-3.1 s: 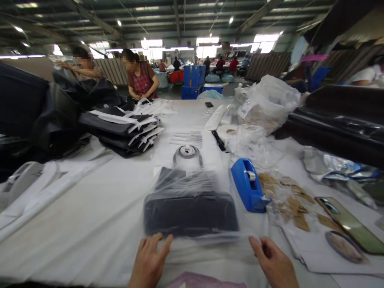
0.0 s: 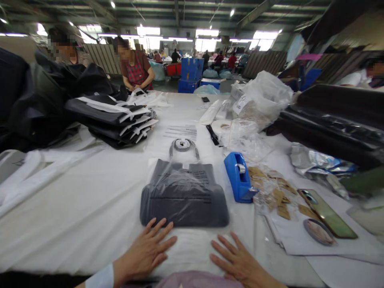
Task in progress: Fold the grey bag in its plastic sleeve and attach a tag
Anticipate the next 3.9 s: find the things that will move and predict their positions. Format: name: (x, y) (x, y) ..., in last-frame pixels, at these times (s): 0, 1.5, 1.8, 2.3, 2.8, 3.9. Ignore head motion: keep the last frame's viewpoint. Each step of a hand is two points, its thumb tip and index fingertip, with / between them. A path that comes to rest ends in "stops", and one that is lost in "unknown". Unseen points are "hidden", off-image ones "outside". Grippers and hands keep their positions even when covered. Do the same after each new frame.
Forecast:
grey bag in clear plastic sleeve: (184, 195) (181, 200) (179, 203) (178, 203) stops
left hand: (164, 254)/(176, 240) (128, 225)/(127, 238) (117, 220)/(118, 232) (129, 212)/(133, 217) (120, 213)/(118, 208) (176, 239)/(184, 222)
right hand: (227, 279)/(211, 261) (229, 227)/(227, 233) (233, 218)/(230, 221) (219, 206)/(215, 210) (220, 208)/(217, 214) (226, 202)/(226, 211)

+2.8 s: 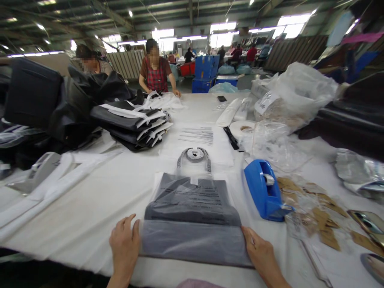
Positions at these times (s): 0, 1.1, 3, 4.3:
left hand: (136, 223)/(134, 216) (192, 257)/(202, 239) (192, 253)/(202, 242) (190, 259)/(196, 240)
right hand: (244, 229)/(239, 233) (251, 222)/(251, 231) (301, 230)/(294, 235) (216, 227)/(216, 226)

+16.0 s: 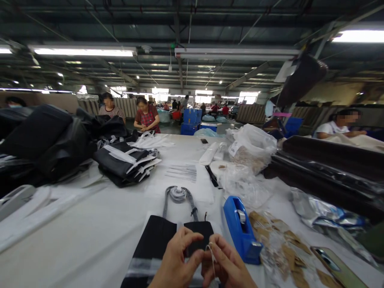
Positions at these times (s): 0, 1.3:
brown paper tag with string: (211, 258) (176, 243)
left hand: (203, 250)/(205, 241) (166, 216)/(169, 223)

